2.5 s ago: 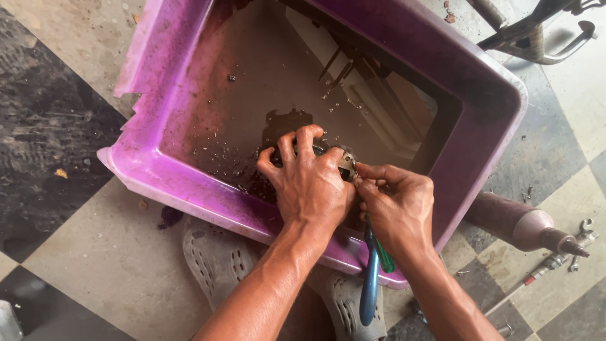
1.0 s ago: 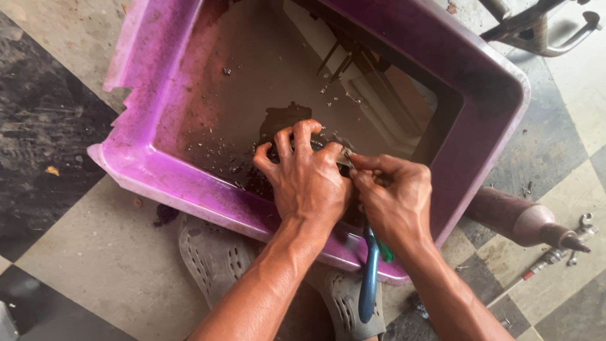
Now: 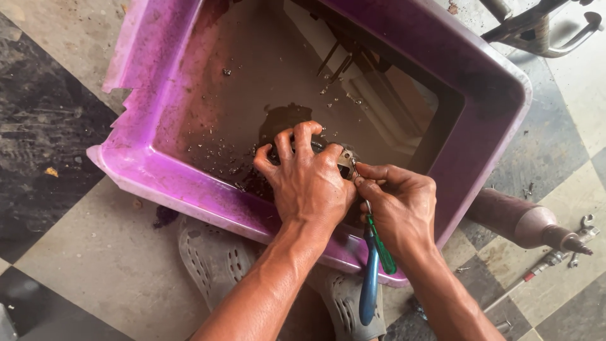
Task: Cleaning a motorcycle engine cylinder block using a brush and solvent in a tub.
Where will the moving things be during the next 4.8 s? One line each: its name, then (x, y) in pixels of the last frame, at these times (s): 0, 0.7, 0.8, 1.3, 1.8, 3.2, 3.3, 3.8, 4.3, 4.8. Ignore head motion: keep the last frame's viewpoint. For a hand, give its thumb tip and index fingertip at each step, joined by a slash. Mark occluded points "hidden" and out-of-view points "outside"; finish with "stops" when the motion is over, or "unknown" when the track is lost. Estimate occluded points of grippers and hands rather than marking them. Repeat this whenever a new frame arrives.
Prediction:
metal engine cylinder block: (315, 170) (310, 170) (314, 172) (312, 173) (312, 173) (309, 154) (311, 151) (310, 157) (317, 158) (320, 158)
green-handled screwdriver: (372, 225) (383, 216) (386, 215) (393, 203) (388, 205) (368, 176) (372, 171) (384, 146) (388, 159) (392, 169)
left hand: (344, 179)/(339, 160) (356, 189)/(337, 153) (366, 215)/(333, 113) (331, 228)/(327, 135) (326, 218)/(326, 135) (313, 194)/(299, 60) (319, 205)/(282, 81) (308, 206)/(301, 115) (296, 164)/(321, 117) (304, 159)/(324, 118)
right hand: (358, 177)/(355, 170) (373, 175)/(374, 160) (376, 180)/(380, 159) (359, 189)/(349, 186) (350, 191)/(344, 194) (365, 185)/(328, 173) (367, 182)/(327, 174) (361, 156)/(335, 155) (356, 154)/(335, 157) (354, 162)/(345, 162)

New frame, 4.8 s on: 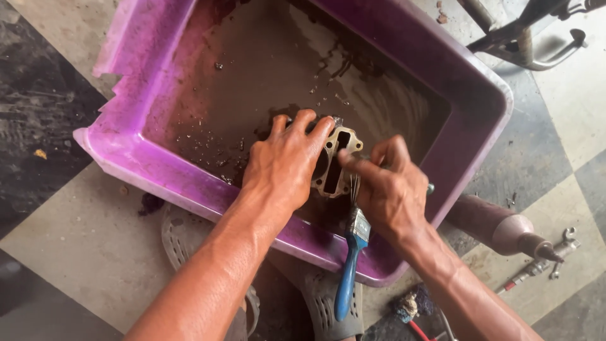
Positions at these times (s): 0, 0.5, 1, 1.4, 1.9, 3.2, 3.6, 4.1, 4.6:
green-handled screwdriver: (390, 174) (386, 178) (380, 178) (384, 174) (377, 178) (380, 182) (376, 189) (373, 186) (371, 179)
right hand: (353, 165)/(345, 164) (356, 174)/(342, 166) (353, 174)/(339, 168) (361, 174)/(337, 168) (352, 178)/(340, 169) (360, 179)/(339, 173) (362, 188)/(327, 183) (350, 190)/(324, 187) (353, 196)/(318, 194)

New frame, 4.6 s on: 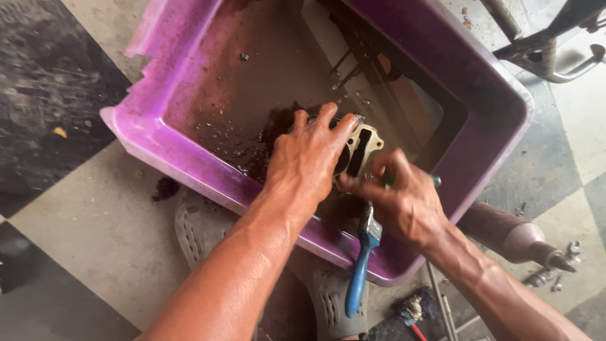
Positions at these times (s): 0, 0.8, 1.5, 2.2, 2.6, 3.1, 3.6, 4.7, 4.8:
green-handled screwdriver: (390, 181) (397, 182) (413, 165) (403, 176) (415, 165) (410, 174) (401, 176) stops
left hand: (329, 158)/(350, 117) (330, 156)/(352, 112) (328, 163)/(351, 118) (315, 168)/(357, 115) (312, 167)/(362, 111) (311, 171)/(367, 104) (309, 168)/(367, 102) stops
right hand: (370, 197)/(338, 192) (367, 191)/(356, 180) (393, 169)/(364, 163) (384, 167)/(363, 161) (397, 164)/(377, 150) (388, 165)/(370, 154) (381, 171)/(356, 156) (386, 160)/(373, 150) (380, 170)/(361, 157)

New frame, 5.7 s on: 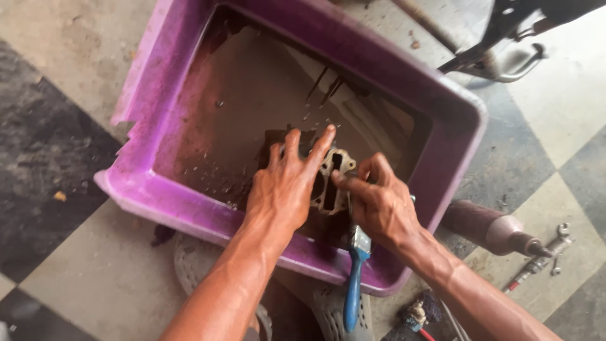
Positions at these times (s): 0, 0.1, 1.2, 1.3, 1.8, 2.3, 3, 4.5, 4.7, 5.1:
green-handled screwdriver: (373, 186) (373, 180) (372, 213) (372, 207) (390, 199) (392, 192) (384, 198) (387, 198) (386, 195) (382, 195)
left hand: (291, 192)/(329, 128) (290, 193)/(330, 128) (301, 184)/(333, 126) (294, 189)/(331, 127) (301, 183)/(333, 129) (300, 181)/(331, 126) (291, 185)/(330, 128) (342, 172)/(342, 154) (343, 167)/(344, 147) (338, 161)/(339, 147)
right hand: (355, 185)/(336, 178) (360, 192)/(335, 178) (350, 207)/(335, 200) (351, 204)/(336, 198) (364, 180)/(360, 188) (376, 184)/(363, 177) (364, 183)/(355, 180) (369, 184)/(357, 169) (366, 183)/(355, 171) (362, 174)/(355, 172)

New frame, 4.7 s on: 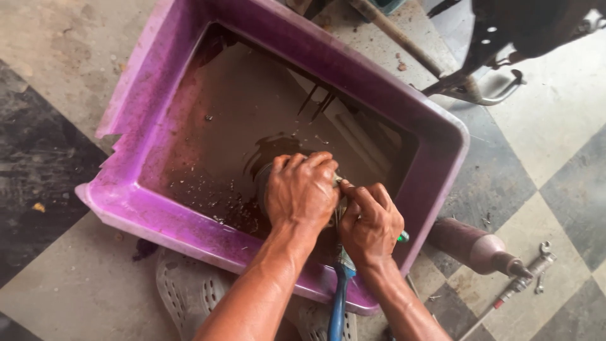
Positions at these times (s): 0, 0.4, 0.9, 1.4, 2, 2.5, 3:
green-handled screwdriver: (373, 209) (369, 210) (366, 207) (381, 215) (383, 188) (380, 191) (383, 195)
left hand: (331, 183)/(331, 163) (326, 177)/(326, 163) (322, 172)/(325, 159) (330, 186)/(324, 164) (332, 186)/(331, 164) (334, 188)/(332, 162) (329, 184)/(334, 162)
right hand: (353, 198)/(343, 186) (349, 189)/(342, 188) (350, 192)/(340, 186) (357, 202)/(344, 198) (361, 188)/(350, 182) stops

